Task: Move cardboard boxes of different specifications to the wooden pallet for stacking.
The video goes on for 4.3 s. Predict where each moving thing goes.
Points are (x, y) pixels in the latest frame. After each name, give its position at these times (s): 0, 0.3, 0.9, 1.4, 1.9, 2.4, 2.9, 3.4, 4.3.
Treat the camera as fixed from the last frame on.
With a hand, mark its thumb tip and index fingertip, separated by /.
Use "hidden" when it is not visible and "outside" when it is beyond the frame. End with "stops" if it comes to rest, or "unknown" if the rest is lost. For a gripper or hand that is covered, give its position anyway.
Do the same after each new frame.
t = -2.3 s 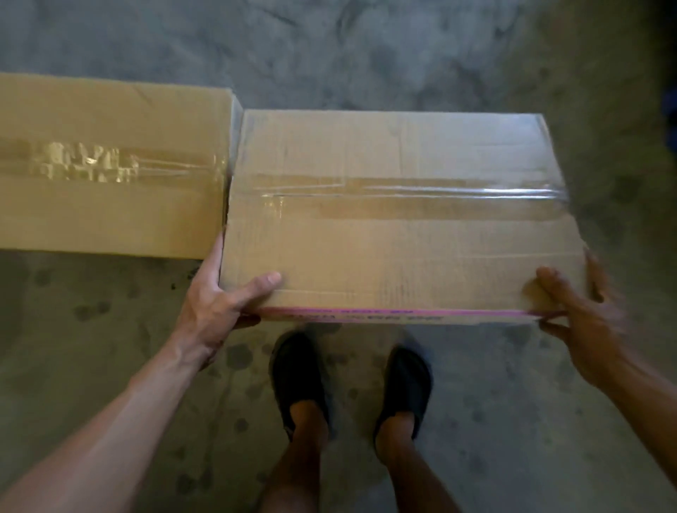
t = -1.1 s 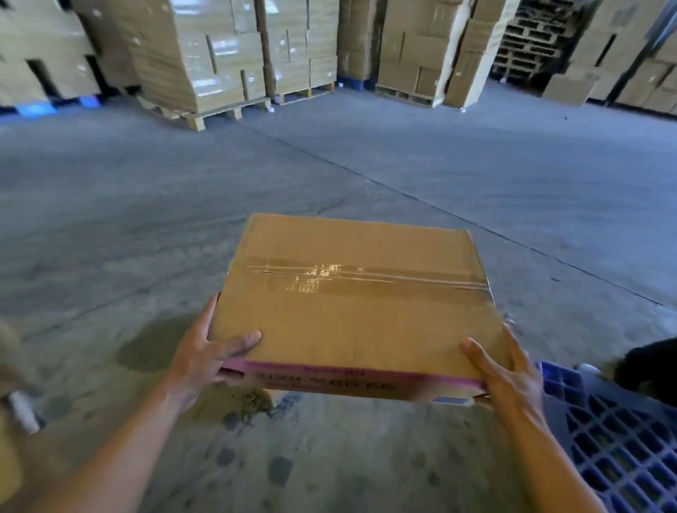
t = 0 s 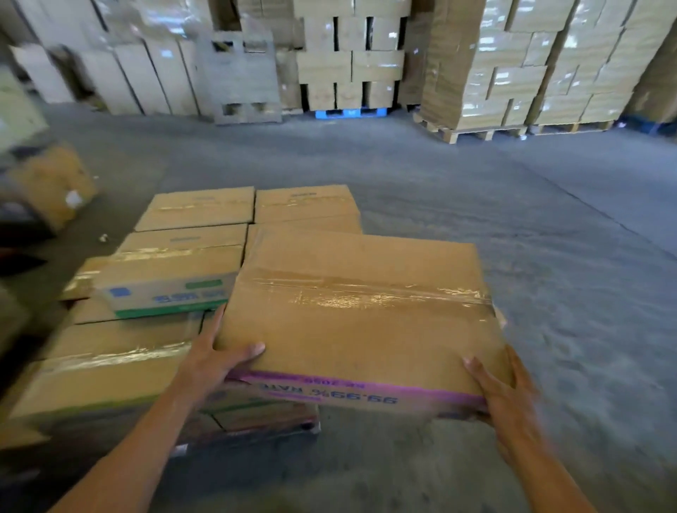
cardboard box with pink stripe: (360, 320) (265, 326) (159, 351) (171, 341) (175, 340) (175, 334) (182, 323) stops
left hand: (269, 346)/(240, 301) (137, 373)/(97, 334) (19, 377)/(7, 347) (60, 364)/(44, 344) (74, 362)/(58, 344) (74, 357)/(51, 340) (79, 307)/(81, 293) (334, 261)/(330, 245) (464, 214)/(455, 209)
right hand: (461, 352)/(497, 334) (321, 341)/(368, 321) (177, 349)/(225, 339) (194, 332)/(230, 322) (202, 333)/(237, 324) (203, 336)/(235, 320) (229, 324)/(258, 321) (421, 313)/(443, 320) (506, 244)/(515, 255)

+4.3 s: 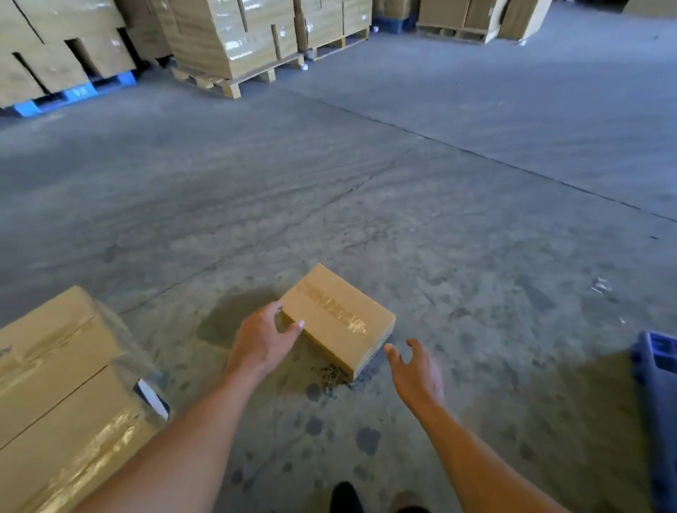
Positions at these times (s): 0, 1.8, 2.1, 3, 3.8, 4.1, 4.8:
lemon tea cardboard box with yellow stripe: (336, 319) (330, 301) (326, 259) (291, 197) (397, 418) outside outside
left hand: (303, 320)/(283, 302) (290, 295)/(286, 294) (276, 259)/(270, 257) (205, 242)/(166, 228) outside unknown
right hand: (390, 341)/(406, 337) (360, 321)/(368, 321) (371, 264)/(388, 263) (403, 173)/(418, 160) outside/(644, 349) outside/(628, 498) outside

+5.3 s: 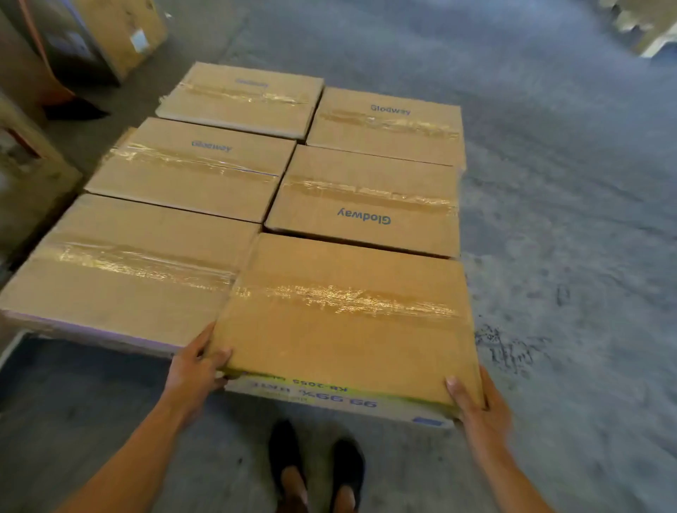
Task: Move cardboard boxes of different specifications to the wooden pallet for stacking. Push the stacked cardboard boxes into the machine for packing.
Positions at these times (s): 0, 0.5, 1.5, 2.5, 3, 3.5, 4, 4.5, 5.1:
lemon tea cardboard box with yellow stripe: (347, 323) (348, 317) (343, 313) (324, 320) (324, 320) (324, 320) (324, 320) (324, 313) (333, 287)
left hand: (227, 349)/(217, 324) (243, 343)/(209, 326) (308, 359)/(286, 324) outside/(652, 318) (671, 172)/(608, 154) (567, 220)/(522, 223) (542, 324)/(527, 332) (410, 339)/(394, 342) (387, 330)/(378, 341)
right hand: (451, 379)/(472, 366) (430, 364)/(453, 361) (446, 381)/(469, 350) outside outside (550, 168)/(515, 153) (514, 292)/(481, 282) (457, 340)/(451, 324) (450, 352)/(452, 330)

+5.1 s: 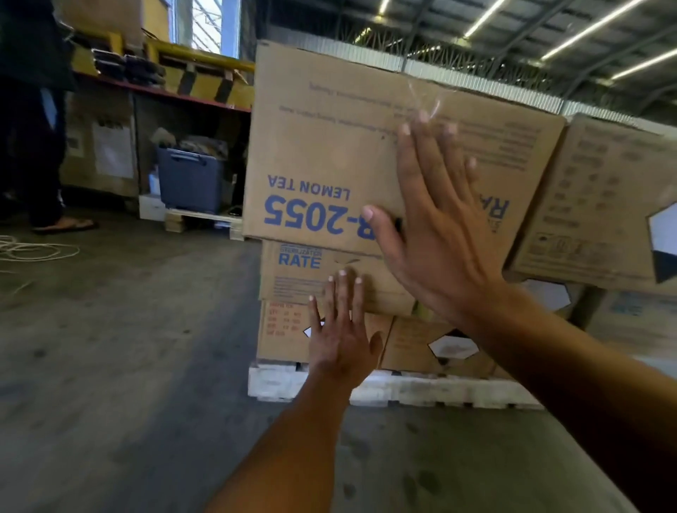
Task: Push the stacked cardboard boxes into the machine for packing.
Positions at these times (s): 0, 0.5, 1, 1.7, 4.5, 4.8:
lemon tea cardboard box with yellow stripe: (391, 169) (359, 172) (377, 161) (370, 157) (357, 157) (357, 157)
left hand: (380, 329)/(352, 279) (385, 325)/(362, 284) (373, 315)/(354, 280) (358, 306)/(349, 266) (528, 361)/(497, 311) (527, 371)/(511, 308)
right hand: (373, 203)/(414, 132) (381, 212)/(412, 142) (376, 205)/(381, 148) (358, 192)/(362, 150) (623, 224)/outside (632, 242)/outside

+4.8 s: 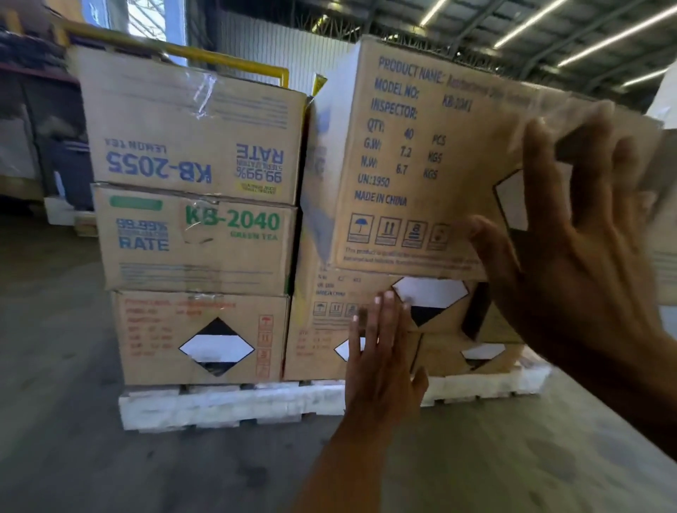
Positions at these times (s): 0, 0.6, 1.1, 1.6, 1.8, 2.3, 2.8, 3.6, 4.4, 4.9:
Glodway cardboard box with diamond label: (476, 175) (437, 162) (411, 154) (390, 156) (387, 156) (385, 162) stops
Glodway KB-2041 cologne cardboard box: (676, 220) (676, 220) (676, 220) (676, 220) (676, 220) (676, 220) (676, 220) outside (626, 203) (569, 191)
left hand: (418, 375)/(396, 305) (407, 341)/(393, 292) (388, 322)/(380, 274) (386, 322)/(379, 273) (388, 319)/(380, 273) (418, 355)/(394, 300) (618, 442)/(579, 360) (566, 357)/(537, 311) (521, 306)/(518, 269) (509, 310)/(495, 269)
right hand: (469, 218)/(536, 128) (451, 207)/(488, 136) (410, 191)/(431, 138) (380, 181)/(397, 140) (377, 179)/(391, 139) (391, 193)/(419, 143) (620, 229)/outside outside (565, 223)/(584, 180) (525, 212)/(538, 176)

